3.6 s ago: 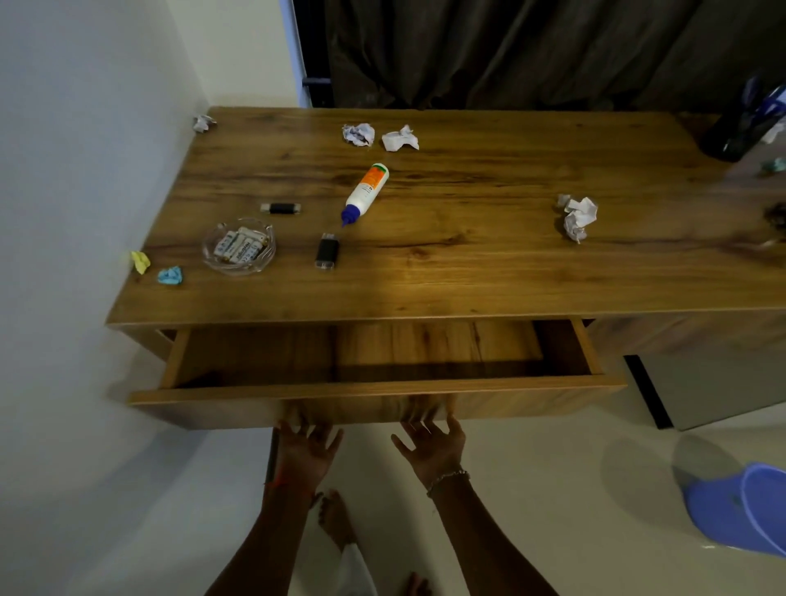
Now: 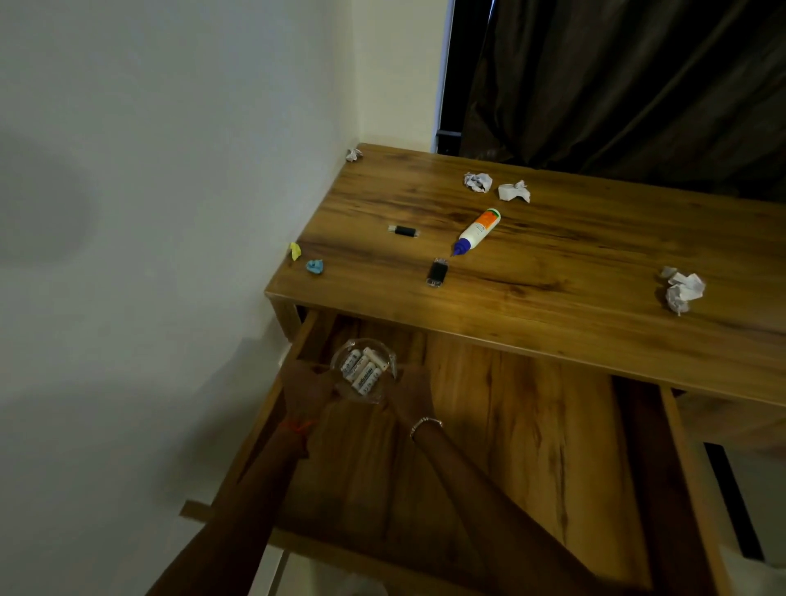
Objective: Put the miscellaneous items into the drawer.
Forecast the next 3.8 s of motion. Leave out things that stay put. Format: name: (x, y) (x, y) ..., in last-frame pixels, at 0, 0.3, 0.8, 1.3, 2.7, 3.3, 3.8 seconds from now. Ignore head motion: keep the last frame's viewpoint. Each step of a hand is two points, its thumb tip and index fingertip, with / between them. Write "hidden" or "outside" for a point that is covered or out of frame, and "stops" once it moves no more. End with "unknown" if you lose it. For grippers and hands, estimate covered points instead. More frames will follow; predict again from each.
slim black USB drive: (404, 231) (404, 231) (404, 231) (407, 230) (425, 400) stops
wide black USB drive: (437, 273) (437, 273) (437, 273) (440, 269) (440, 403) stops
right hand: (379, 373)/(379, 380) (382, 389)/(384, 391) unknown

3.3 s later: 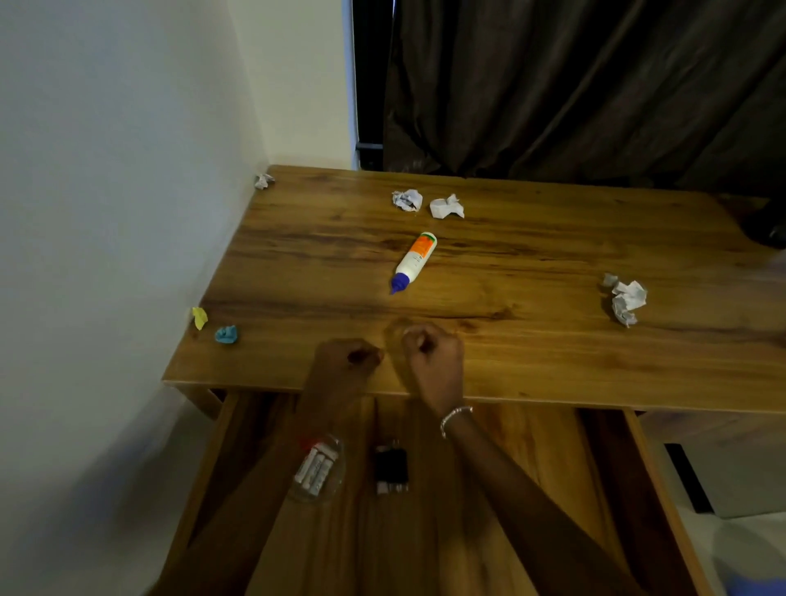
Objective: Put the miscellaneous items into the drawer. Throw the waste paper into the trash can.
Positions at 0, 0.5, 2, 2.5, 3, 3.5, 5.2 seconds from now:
wooden desk drawer: (424, 516) (424, 516) (424, 516) (420, 515) (414, 451) (419, 425) (338, 413)
white glue bottle with blue cap: (415, 261) (413, 257) (502, 509) (502, 509) (502, 509) hidden hidden
left hand: (376, 357)/(376, 359) (378, 288)/(378, 275) outside outside (402, 504)/(389, 440) (397, 454)/(381, 372) unknown
right hand: (408, 337)/(401, 340) (394, 266)/(424, 269) outside/(496, 529) outside (454, 485)/(461, 436) (438, 426)/(461, 385) unknown

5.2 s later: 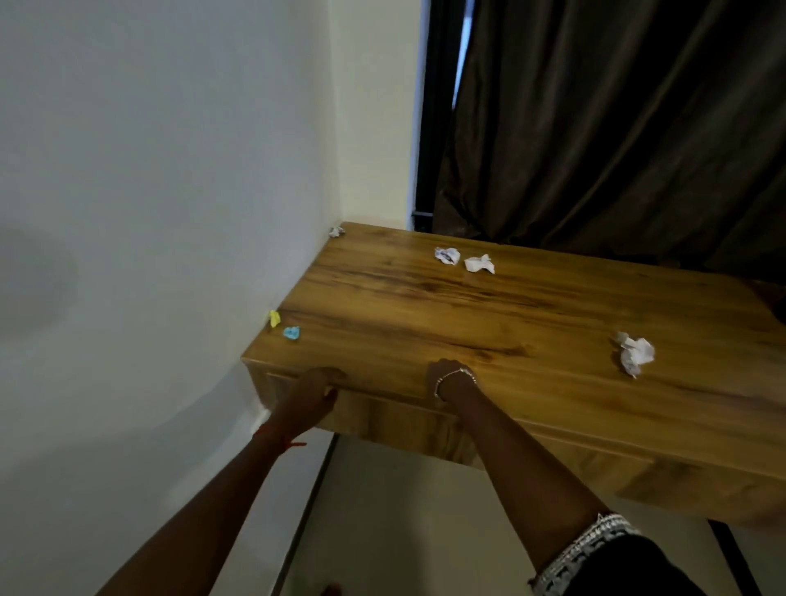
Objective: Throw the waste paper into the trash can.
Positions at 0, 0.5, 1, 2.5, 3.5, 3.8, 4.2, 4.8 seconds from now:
yellow crumpled paper: (274, 318) hidden hidden (352, 256) hidden hidden hidden hidden
blue crumpled paper: (291, 333) (291, 333) (308, 303) (344, 254) (400, 267) (405, 261) (418, 262) (471, 299)
small white crumpled paper: (335, 231) (335, 231) (335, 231) (340, 257) (397, 272) (401, 266) hidden hidden
white printed paper ball: (447, 256) (447, 256) (447, 256) (447, 256) (409, 275) (414, 267) (428, 267) (481, 307)
white crumpled paper piece: (479, 263) (479, 263) (479, 263) (479, 263) (479, 263) (473, 264) (436, 234) (490, 290)

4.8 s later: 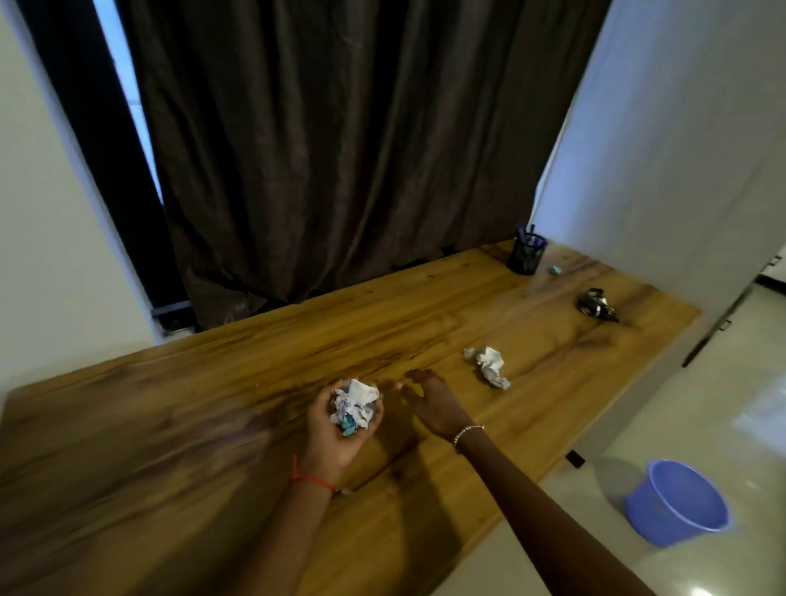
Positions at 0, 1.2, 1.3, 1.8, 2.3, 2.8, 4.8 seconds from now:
blue crumpled paper: (348, 424) (483, 356) (502, 353) (556, 349) (564, 324) (554, 308) hidden
white printed paper ball: (344, 408) (461, 355) (480, 353) hidden hidden hidden hidden
white crumpled paper piece: (361, 396) (485, 336) (502, 333) hidden hidden hidden hidden
large white crumpled paper: (491, 366) (512, 324) (524, 321) (557, 327) (571, 306) (559, 293) (565, 270)
dark shiny wrapper: (597, 305) (597, 305) (597, 305) (597, 305) (597, 298) (576, 302) (561, 284)
left hand: (344, 383)/(363, 382) (479, 324)/(488, 323) (493, 325)/(507, 319) (546, 319)/(569, 315) (556, 296)/(576, 293) (545, 287)/(560, 282) (558, 264)/(573, 254)
right hand: (397, 388)/(402, 377) (514, 313)/(510, 305) (526, 305)/(521, 303) (574, 315)/(562, 316) (602, 302)/(609, 284) (590, 300)/(585, 288) (549, 259)/(541, 262)

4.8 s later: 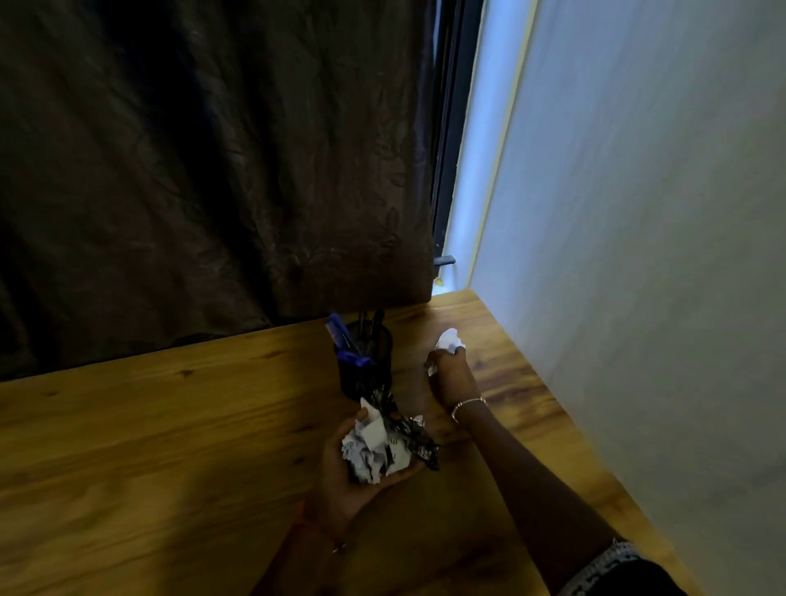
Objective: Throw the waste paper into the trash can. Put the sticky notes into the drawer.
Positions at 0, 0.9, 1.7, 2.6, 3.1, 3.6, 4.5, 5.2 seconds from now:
large white crumpled paper: (373, 440) outside outside outside hidden hidden hidden hidden
dark shiny wrapper: (414, 439) outside outside outside hidden hidden hidden hidden
white crumpled paper ball: (448, 343) outside outside outside hidden hidden hidden hidden
left hand: (374, 417)/(415, 402) outside outside outside outside outside unknown
right hand: (440, 366)/(432, 365) outside outside outside outside outside unknown

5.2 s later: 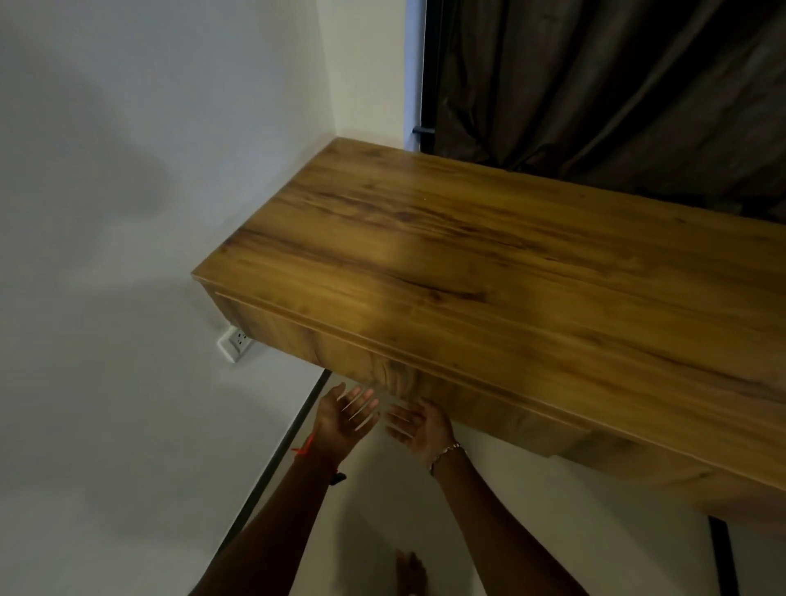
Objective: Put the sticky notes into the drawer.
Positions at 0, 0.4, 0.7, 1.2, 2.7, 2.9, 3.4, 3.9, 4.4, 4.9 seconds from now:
left hand: (352, 386)/(368, 389) (341, 380)/(359, 390) (329, 365)/(348, 384) (331, 357)/(355, 373) (232, 396)/(263, 400) (140, 466)/(182, 459) outside outside outside outside
right hand: (415, 398)/(397, 404) (410, 405)/(392, 404) (414, 404)/(399, 398) (414, 402)/(407, 394) (309, 378)/(303, 385) (232, 415)/(231, 430) outside outside outside outside

